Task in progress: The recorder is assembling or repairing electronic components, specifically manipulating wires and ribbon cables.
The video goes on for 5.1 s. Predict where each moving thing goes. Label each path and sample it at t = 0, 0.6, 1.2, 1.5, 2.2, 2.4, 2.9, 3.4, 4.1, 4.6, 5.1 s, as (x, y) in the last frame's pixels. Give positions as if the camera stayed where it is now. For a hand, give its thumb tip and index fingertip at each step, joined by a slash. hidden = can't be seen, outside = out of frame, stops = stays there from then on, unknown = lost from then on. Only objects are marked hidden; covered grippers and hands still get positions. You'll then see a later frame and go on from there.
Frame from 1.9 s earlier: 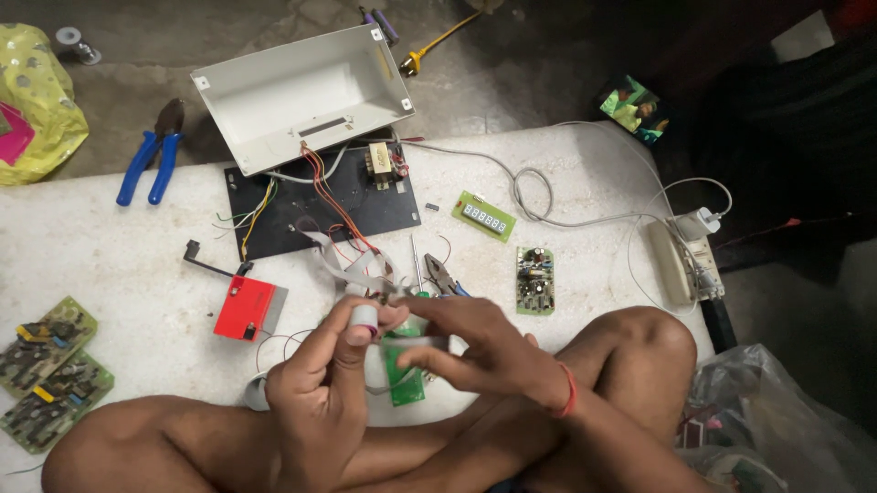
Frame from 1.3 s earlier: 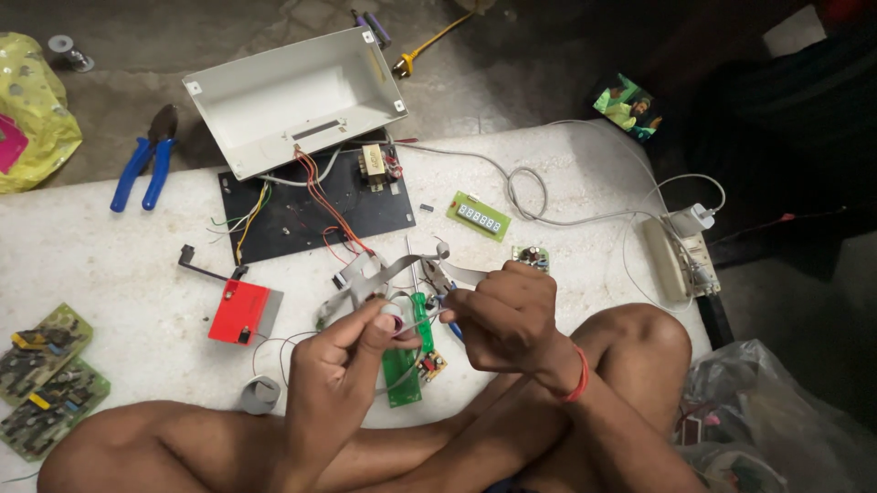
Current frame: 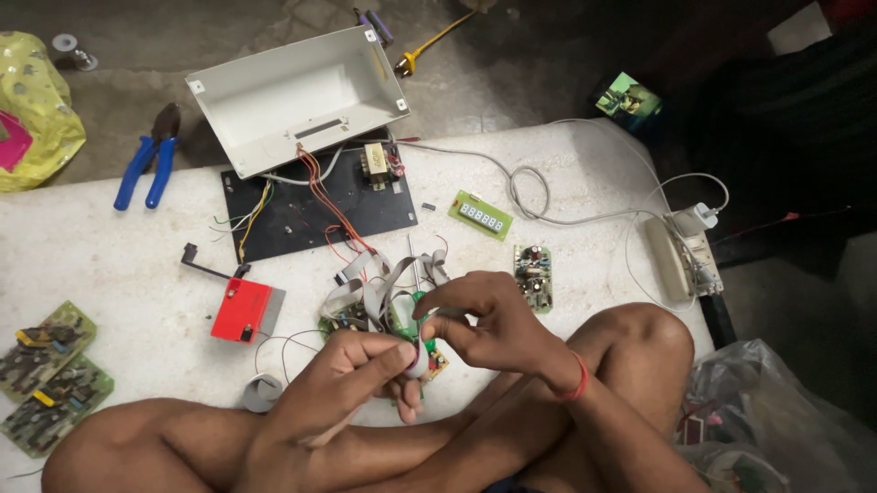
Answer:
long grey ribbon cable: (417, 359) (415, 342) (403, 332) (413, 319) (426, 337) (427, 335) (398, 334) (413, 320) (397, 334) (405, 325) (401, 334)
left hand: (403, 350)/(420, 382) (402, 336)/(426, 350) (391, 324)/(411, 333) (396, 324)/(410, 333) (416, 344)/(425, 316) (420, 346)/(425, 315) (389, 324)/(404, 308) (393, 320)/(417, 303) (392, 323)/(411, 332) (385, 320)/(416, 303) (392, 327)/(414, 328)
right hand: (424, 327)/(421, 316) (426, 326)/(412, 321) (402, 351)/(391, 313) (417, 332)/(410, 303) (418, 350)/(435, 328) (411, 346)/(447, 333) (409, 352)/(388, 311) (414, 331)/(423, 311) (408, 353)/(387, 310) (407, 341)/(417, 310) (409, 354)/(391, 306)

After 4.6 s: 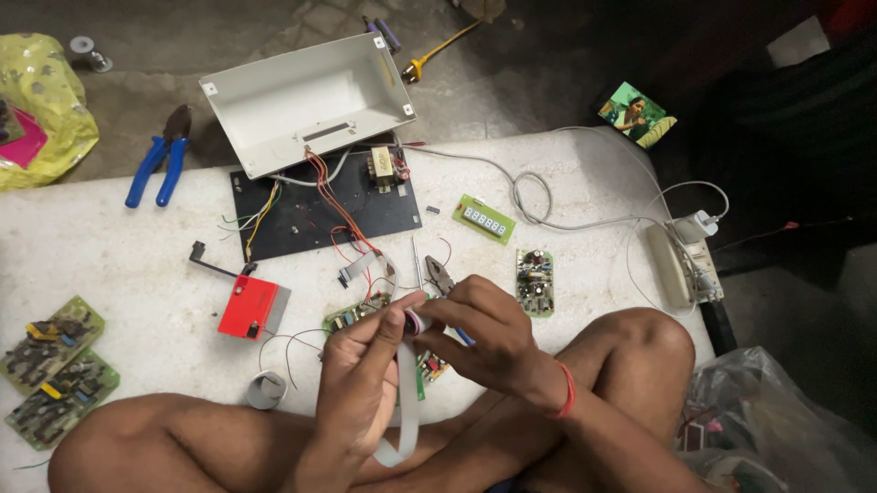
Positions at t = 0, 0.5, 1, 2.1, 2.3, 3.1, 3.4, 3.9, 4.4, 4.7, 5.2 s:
left hand: (392, 316)/(423, 300) (399, 323)/(421, 325) (397, 318)/(425, 296) (397, 322)/(405, 277) (385, 314)/(418, 305) (392, 323)/(391, 296) (393, 318)/(413, 297) (415, 331)/(419, 292) (400, 321)/(395, 285) (397, 319)/(396, 287) (388, 316)/(390, 292)
right hand: (414, 337)/(425, 306) (416, 350)/(399, 302) (413, 338)/(432, 309) (413, 347)/(405, 311) (412, 342)/(415, 311) (406, 345)/(400, 296) (414, 338)/(412, 301) (422, 332)/(430, 298) (413, 331)/(409, 294) (422, 319)/(411, 295) (413, 330)/(402, 307)

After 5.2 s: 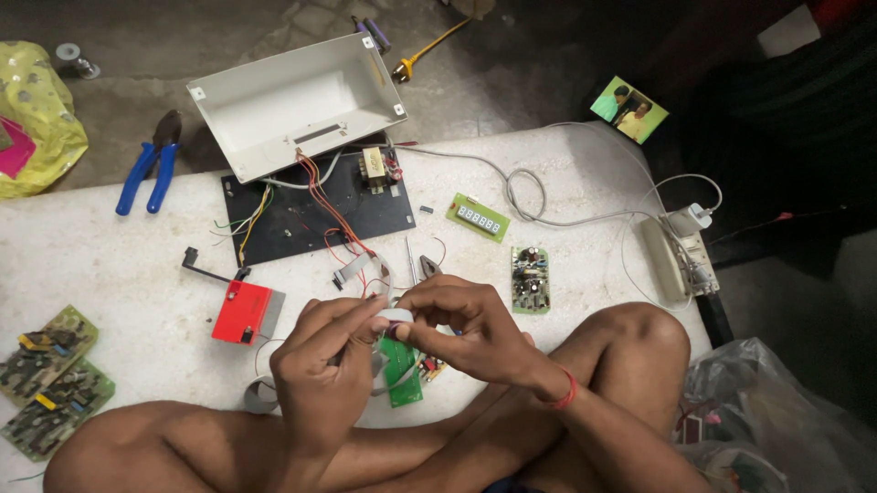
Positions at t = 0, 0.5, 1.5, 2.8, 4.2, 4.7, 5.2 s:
long grey ribbon cable: (395, 318) (404, 309) (404, 318) (247, 383) (365, 323) (371, 327) (376, 323)
left hand: (378, 319)/(379, 295) (391, 320)/(389, 298) (402, 330)/(399, 298) (268, 381)/(247, 359) (360, 332)/(357, 298) (371, 338)/(371, 304) (350, 328)/(365, 294)
right hand: (404, 332)/(393, 310) (411, 326)/(405, 307) (418, 330)/(413, 302) (439, 304)/(421, 269) (397, 347)/(379, 294) (399, 332)/(405, 339) (405, 322)/(400, 339)

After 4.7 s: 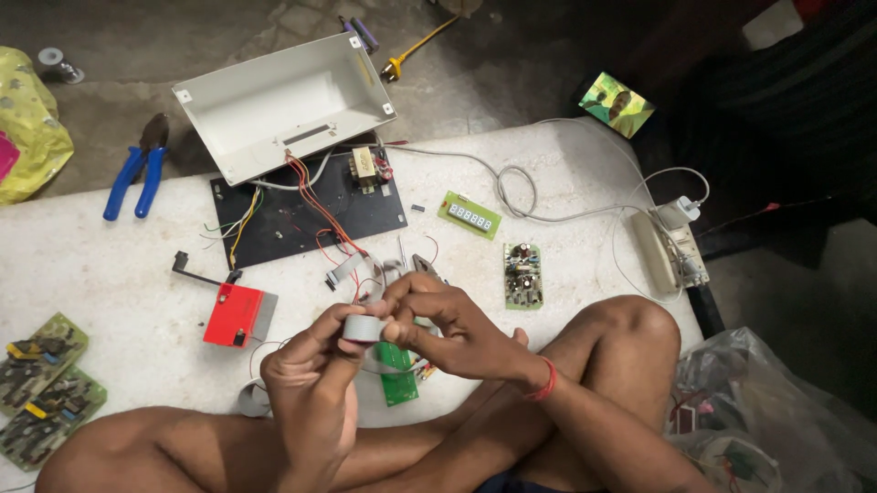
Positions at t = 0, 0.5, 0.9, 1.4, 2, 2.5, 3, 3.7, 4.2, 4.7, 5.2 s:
long grey ribbon cable: (362, 329) (367, 325) (381, 329) (396, 321) (375, 340) (374, 362) (373, 352) (367, 320) (379, 309) (380, 307) (374, 337)
left hand: (363, 340)/(362, 305) (341, 331)/(355, 297) (350, 338)/(367, 307) (369, 346)/(380, 311) (352, 314)/(369, 303) (373, 362)/(390, 353) (372, 346)/(385, 346) (360, 310)/(366, 299) (370, 306)/(372, 291) (361, 302)/(370, 295) (366, 327)/(374, 327)
right hand: (390, 333)/(397, 340) (396, 323)/(391, 340) (394, 331)/(388, 332) (395, 333)/(394, 324) (385, 362)/(382, 324) (404, 361)/(367, 347) (400, 348)/(382, 329) (395, 337)/(385, 311) (379, 340)/(385, 297) (385, 330)/(388, 299) (405, 343)/(368, 320)

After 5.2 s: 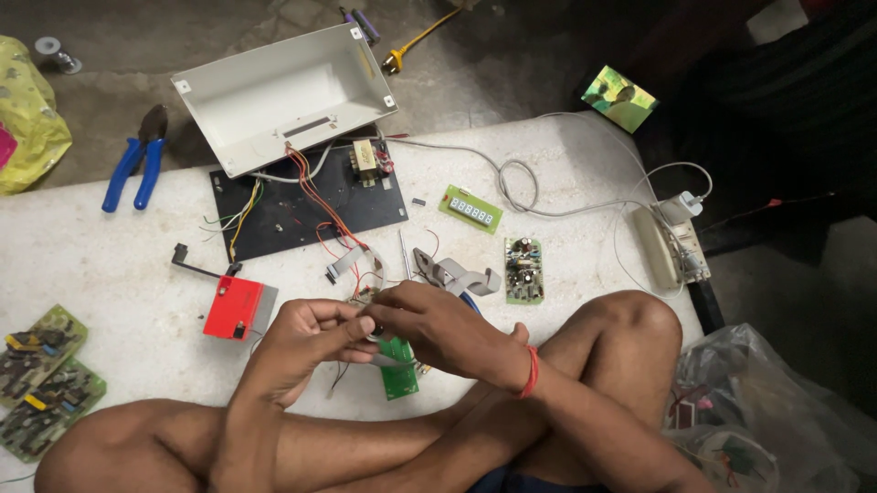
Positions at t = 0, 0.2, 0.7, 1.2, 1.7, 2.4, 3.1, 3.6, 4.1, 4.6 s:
long grey ribbon cable: (373, 331) (373, 331) (367, 312) (366, 311) (377, 304) (373, 333) (373, 313) (373, 315) (384, 314) (381, 320)
left hand: (365, 321)/(373, 322) (364, 326)/(375, 323) (356, 309)/(365, 303) (357, 306)/(367, 300) (367, 305)/(378, 298) (363, 327)/(369, 318) (364, 311)/(367, 299) (361, 315)/(366, 303) (359, 309)/(374, 297) (368, 321)/(375, 302)
right hand: (404, 337)/(367, 314) (403, 337)/(366, 313) (396, 322)/(390, 307) (388, 325)/(389, 310) (373, 329)/(398, 310) (401, 340)/(372, 312) (404, 323)/(386, 298) (393, 328)/(382, 297) (393, 338)/(394, 295) (398, 338)/(388, 300)

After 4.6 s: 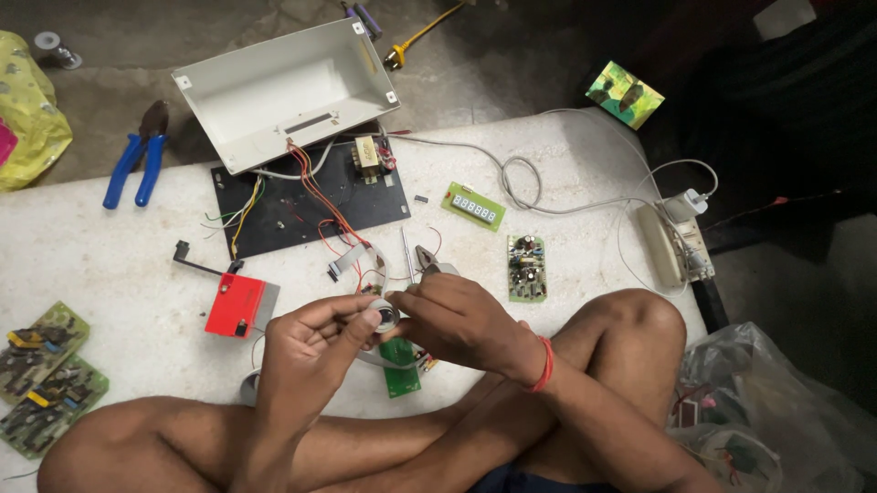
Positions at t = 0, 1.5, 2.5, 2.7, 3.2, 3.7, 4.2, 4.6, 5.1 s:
long grey ribbon cable: (384, 316) (373, 344) (381, 306) (380, 304) (382, 307) (381, 313) (375, 343) (376, 357) (367, 327)
left hand: (371, 318)/(378, 299) (374, 340)/(382, 345) (369, 302)/(374, 291) (365, 301)/(370, 289) (361, 301)/(361, 289) (340, 289)/(375, 295) (361, 311)/(382, 324) (384, 362)/(390, 366) (369, 315)/(381, 321)
right hand: (401, 334)/(392, 296) (397, 345)/(391, 329) (383, 328)/(384, 301) (377, 332)/(384, 299) (375, 329)/(382, 299) (389, 331)/(381, 290) (395, 348)/(372, 319) (393, 368)/(366, 346) (387, 328)/(385, 318)

